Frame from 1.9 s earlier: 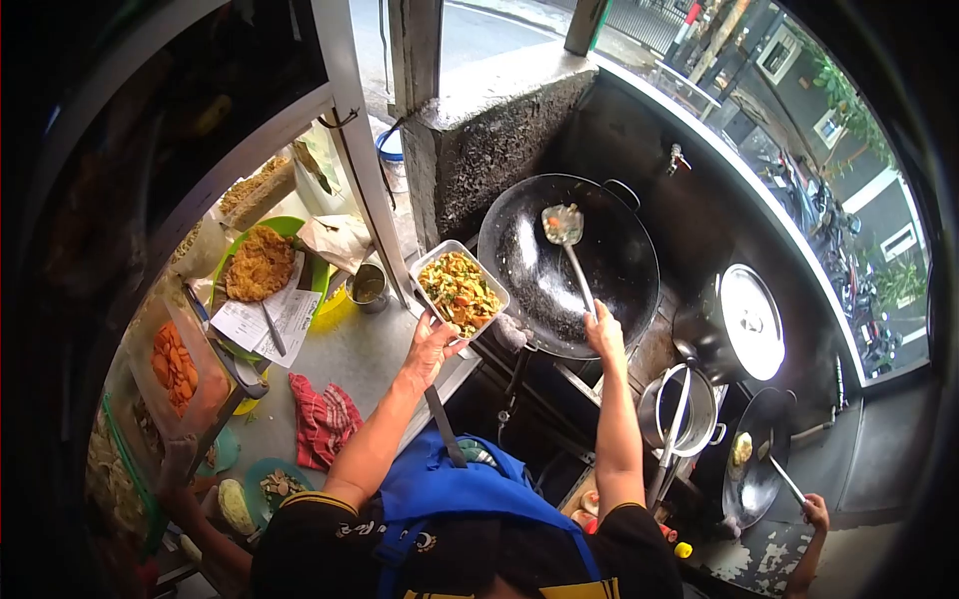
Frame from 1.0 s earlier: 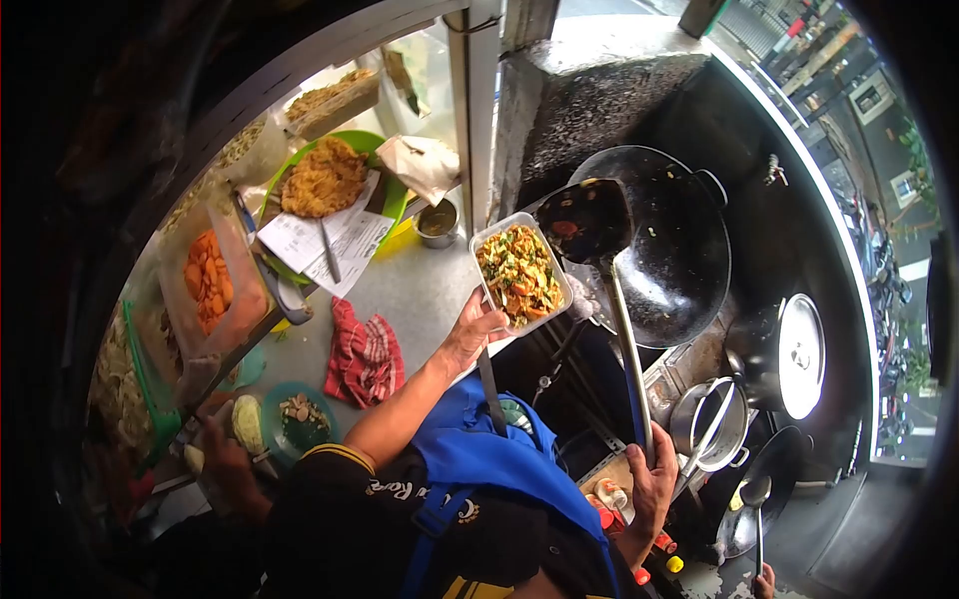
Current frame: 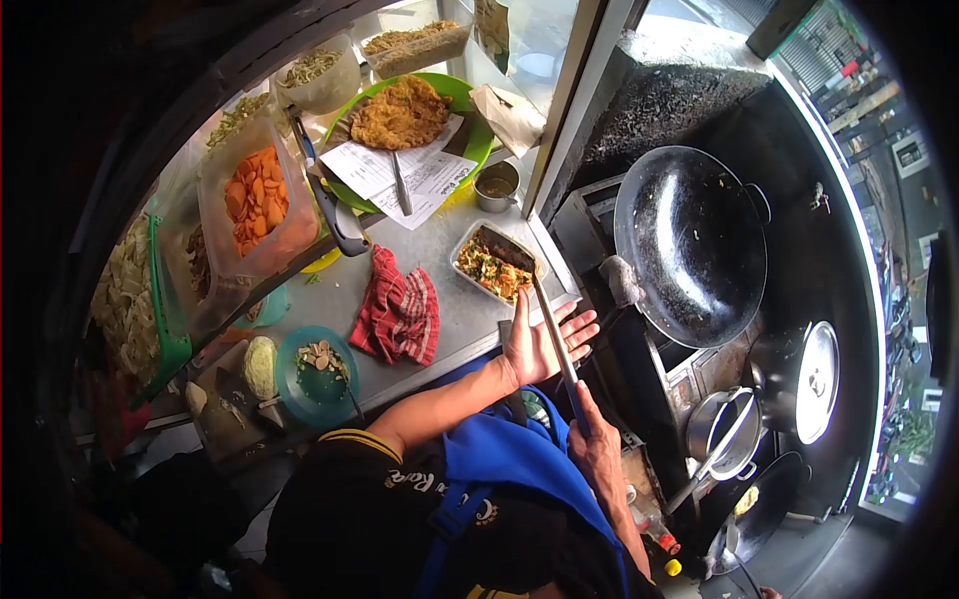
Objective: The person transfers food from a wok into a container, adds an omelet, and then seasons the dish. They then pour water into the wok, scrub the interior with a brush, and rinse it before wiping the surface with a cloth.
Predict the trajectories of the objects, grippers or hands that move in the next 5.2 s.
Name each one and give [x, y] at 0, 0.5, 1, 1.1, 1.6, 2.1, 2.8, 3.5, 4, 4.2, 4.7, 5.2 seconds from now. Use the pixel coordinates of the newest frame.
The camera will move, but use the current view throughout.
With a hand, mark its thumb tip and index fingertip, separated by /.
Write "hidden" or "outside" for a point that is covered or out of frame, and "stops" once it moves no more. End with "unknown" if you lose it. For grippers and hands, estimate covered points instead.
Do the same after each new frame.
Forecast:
long metal wok spatula: [551, 326] [550, 326] [549, 326] [553, 322] [557, 320] [572, 317] [567, 321] [569, 313] [571, 300] [570, 296] [567, 292] [576, 293]
metal spoon: [400, 181] [400, 181] [400, 181] [400, 181] [398, 172] [356, 151] [479, 243] [496, 245] [480, 247] [472, 252] [475, 251] hidden
left hand: [518, 289]/[578, 303] [513, 294]/[576, 303] [513, 292]/[568, 302] [526, 305]/[554, 319] [405, 166]/[390, 147] [351, 169]/[346, 151] [450, 279]/[455, 262] [460, 257]/[471, 246] [448, 261]/[461, 250] [450, 263]/[461, 253] [453, 264]/[463, 253] [438, 270]/[449, 257]
right hand: [576, 427]/[585, 384] [571, 426]/[580, 380] [572, 427]/[583, 381] [570, 432]/[583, 386] [582, 430]/[596, 381] [590, 426]/[605, 377] [598, 415]/[607, 367] [611, 404]/[614, 354] [615, 393]/[619, 340] stops

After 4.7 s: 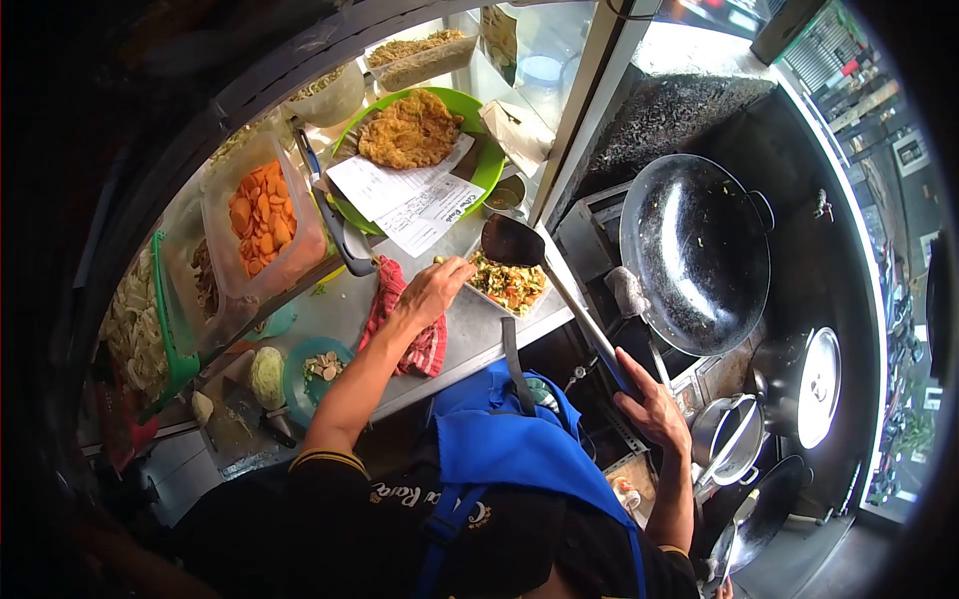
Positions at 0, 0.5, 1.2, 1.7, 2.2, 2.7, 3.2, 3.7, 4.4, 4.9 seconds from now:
long metal wok spatula: [575, 307] [584, 309] [575, 312] [581, 314] [588, 311] [591, 310] [584, 325] [567, 351] [579, 346] [583, 341]
metal spoon: [482, 264] hidden hidden hidden hidden hidden [439, 256] [485, 298] [502, 297] [471, 278]
left hand: [461, 278]/[471, 268] [446, 284]/[457, 271] [458, 286]/[468, 276] [436, 278]/[447, 265] [432, 277]/[438, 267] [443, 279]/[449, 269] [417, 287]/[419, 277] [464, 307]/[469, 299] [477, 313]/[481, 305] [456, 296]/[457, 289]
right hand: [620, 401]/[623, 351] [625, 401]/[628, 351] [620, 403]/[622, 353] [625, 405]/[627, 355] [636, 405]/[637, 356] [639, 406]/[640, 356] [635, 422]/[638, 388] [629, 430]/[623, 404] [634, 423]/[627, 399] [640, 423]/[636, 398]

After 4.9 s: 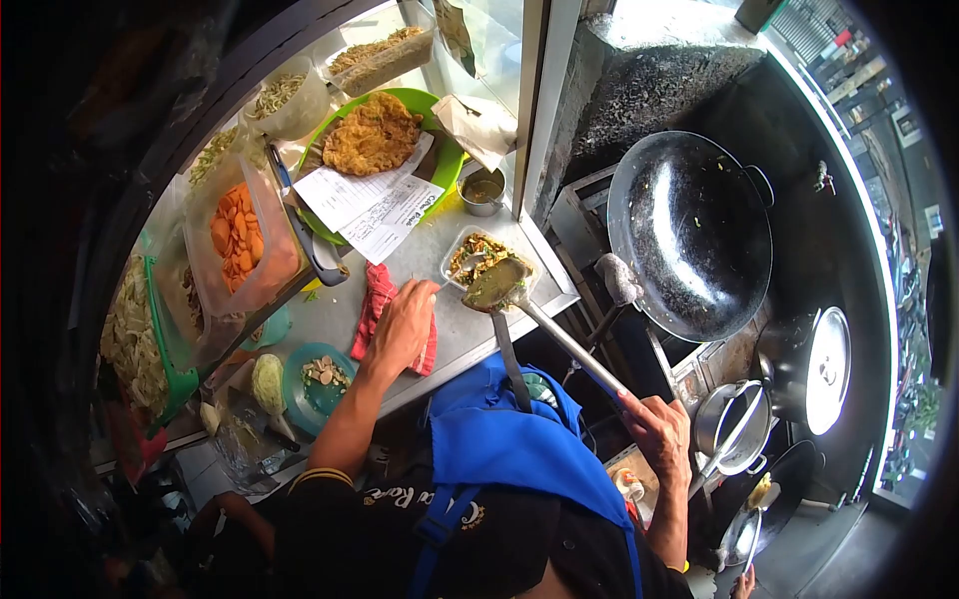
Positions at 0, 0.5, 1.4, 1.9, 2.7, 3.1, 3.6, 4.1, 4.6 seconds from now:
long metal wok spatula: [563, 337] [577, 331] [653, 319] stops
metal spoon: [457, 274] [448, 273] [503, 257] [441, 224] [389, 162] [392, 161] [488, 245] [504, 300] [462, 219]
golden omelet: [372, 135] [372, 135] [372, 135] [372, 135] [370, 134] [362, 138] [437, 200] [483, 273] [484, 272]
left hand: [432, 297]/[434, 290] [426, 294]/[427, 288] [533, 310]/[528, 297] [441, 298]/[454, 272] [440, 324]/[438, 308] [444, 331]/[442, 317] [456, 344]/[453, 334] [461, 351]/[459, 346] [453, 366]/[451, 362]
right hand: [632, 419]/[625, 394] [639, 415]/[635, 388] [577, 362]/[594, 322] [467, 255]/[449, 230] [389, 196]/[379, 176] [398, 196]/[384, 180] [520, 291]/[502, 278] [520, 334]/[515, 318] [509, 306]/[504, 287]

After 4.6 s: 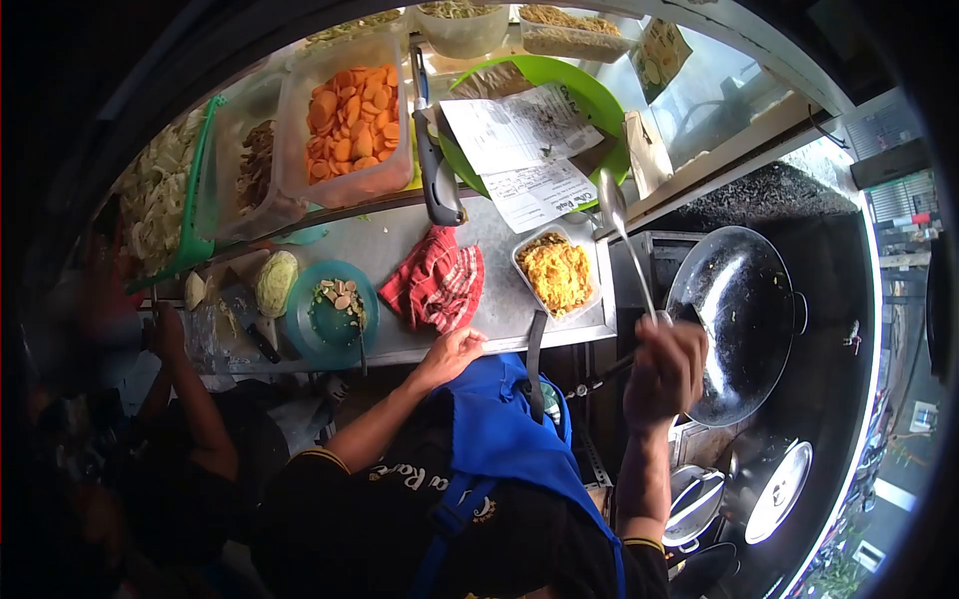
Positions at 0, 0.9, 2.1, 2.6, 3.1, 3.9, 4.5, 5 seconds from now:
clear plastic food container: [556, 273] [556, 273] [552, 276] [434, 267] [374, 262] stops
metal spoon: [626, 240] [552, 149] stops
golden omelet: [559, 276] [559, 276] [552, 276] [435, 266] [374, 262] stops
left hand: [484, 348]/[482, 343] [353, 363]/[369, 369] [314, 357]/[312, 362] [314, 363]/[313, 364] [381, 368]/[385, 372] [419, 376]/[417, 364] [411, 385]/[409, 374] [425, 381]/[422, 369]
right hand: [635, 339]/[646, 322] [590, 303]/[598, 288] [589, 294]/[591, 297] [478, 276]/[487, 280] [502, 312]/[493, 297] [852, 326]/[868, 325] [863, 331]/[860, 342] [876, 323]/[877, 324]

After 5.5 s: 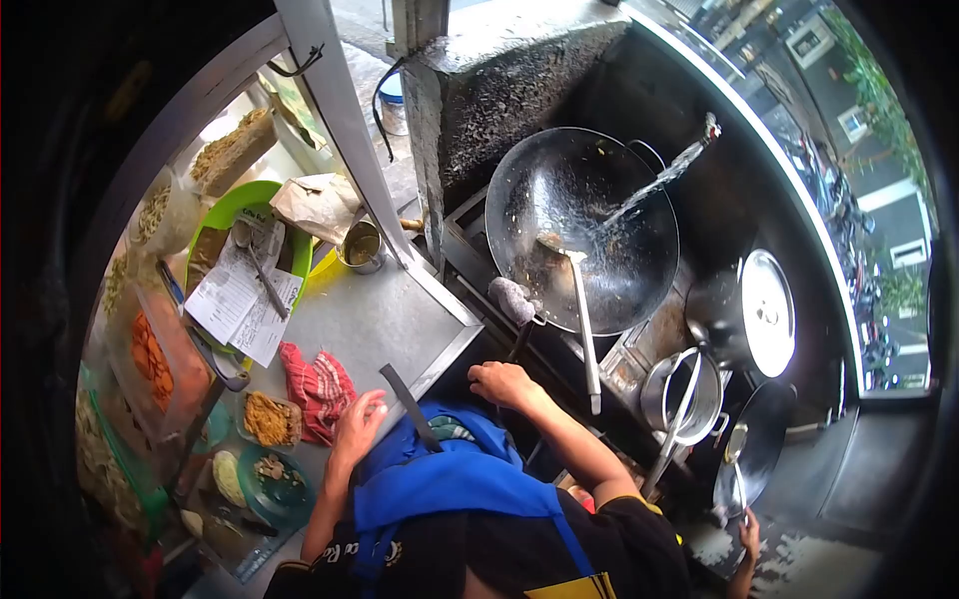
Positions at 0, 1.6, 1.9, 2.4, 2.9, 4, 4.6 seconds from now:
bamboo wok brush: hidden hidden hidden hidden hidden [483, 502] [558, 501]
left hand: [381, 408]/[379, 395] [511, 394]/[502, 380] [507, 402]/[496, 387] unknown
right hand: [479, 386]/[480, 377] [490, 519]/[484, 519] [518, 507]/[511, 504] unknown

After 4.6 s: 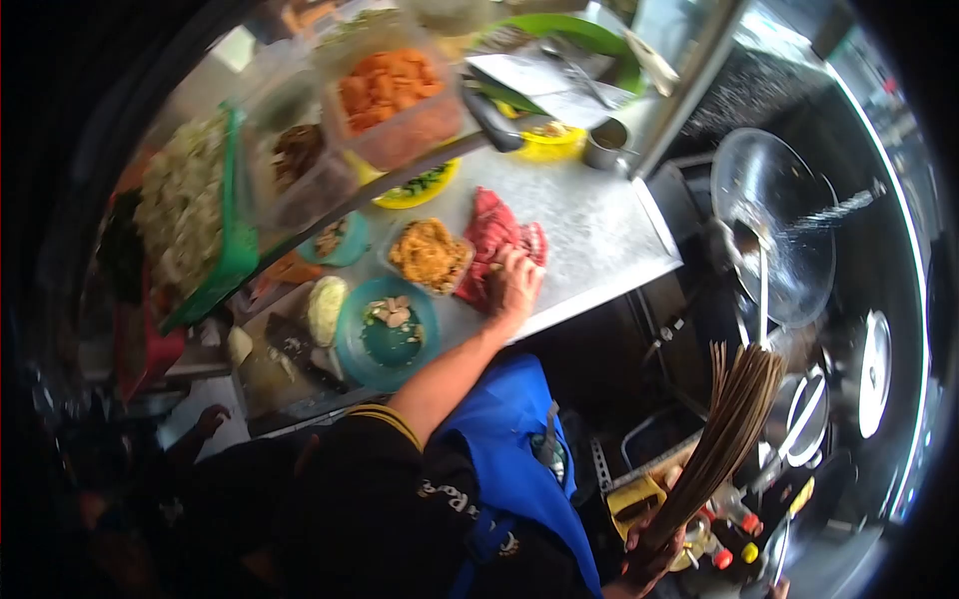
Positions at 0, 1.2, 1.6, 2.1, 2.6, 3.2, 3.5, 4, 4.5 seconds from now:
long metal wok spatula: [763, 292] [763, 292] [763, 292] [763, 292] [759, 298] [758, 233] [726, 183] [704, 204] [711, 217]
bamboo wok brush: [719, 442] [893, 168] [897, 183] [900, 198] [911, 204] [811, 260] [796, 249] [779, 251] [784, 246]
left hand: [540, 270]/[531, 265] [627, 248]/[623, 242] [633, 265]/[628, 256] [774, 346]/[777, 333] [753, 390]/[766, 386] [791, 256]/[800, 253] [761, 169]/[754, 163] [723, 180]/[720, 177] [725, 208]/[723, 195]
right hand: [684, 533]/[663, 509] [873, 206]/[891, 208] [873, 211]/[893, 215] [887, 211]/[887, 212] [895, 216]/[895, 215] [806, 312]/[816, 296] [794, 294]/[804, 278] [788, 295]/[791, 282] [782, 291]/[787, 276]

